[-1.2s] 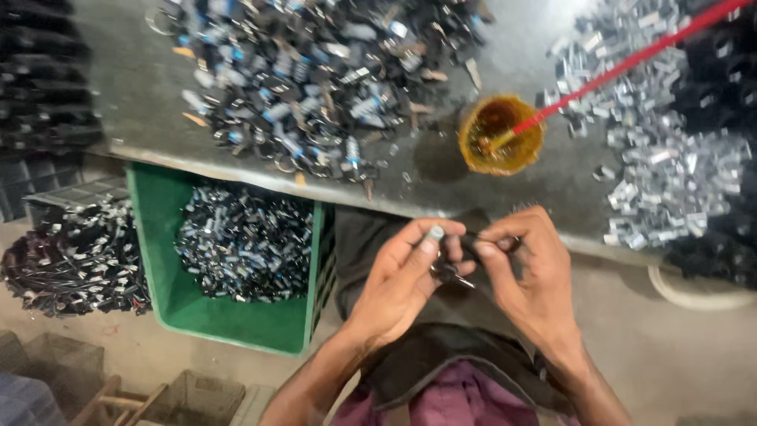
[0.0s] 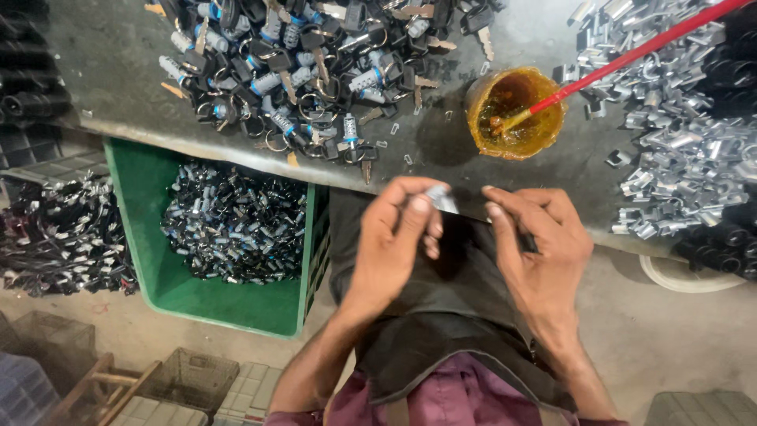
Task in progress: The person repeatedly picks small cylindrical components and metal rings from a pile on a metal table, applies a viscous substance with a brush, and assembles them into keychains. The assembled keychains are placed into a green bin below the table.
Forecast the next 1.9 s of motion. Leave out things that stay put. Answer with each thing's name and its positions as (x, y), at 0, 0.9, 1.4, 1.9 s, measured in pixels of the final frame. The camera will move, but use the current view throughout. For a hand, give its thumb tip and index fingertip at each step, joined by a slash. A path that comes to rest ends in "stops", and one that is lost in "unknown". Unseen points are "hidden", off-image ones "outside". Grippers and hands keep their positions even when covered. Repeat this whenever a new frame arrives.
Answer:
grey lock cylinder with keys: (440, 199) (456, 232) (460, 236) (467, 248)
left hand: (427, 199)/(443, 192) (448, 243)/(459, 228) (453, 247)/(464, 231) (454, 252)/(471, 243)
right hand: (490, 212)/(492, 192) (477, 248)/(488, 241) (472, 248)/(486, 241) (474, 262)/(495, 232)

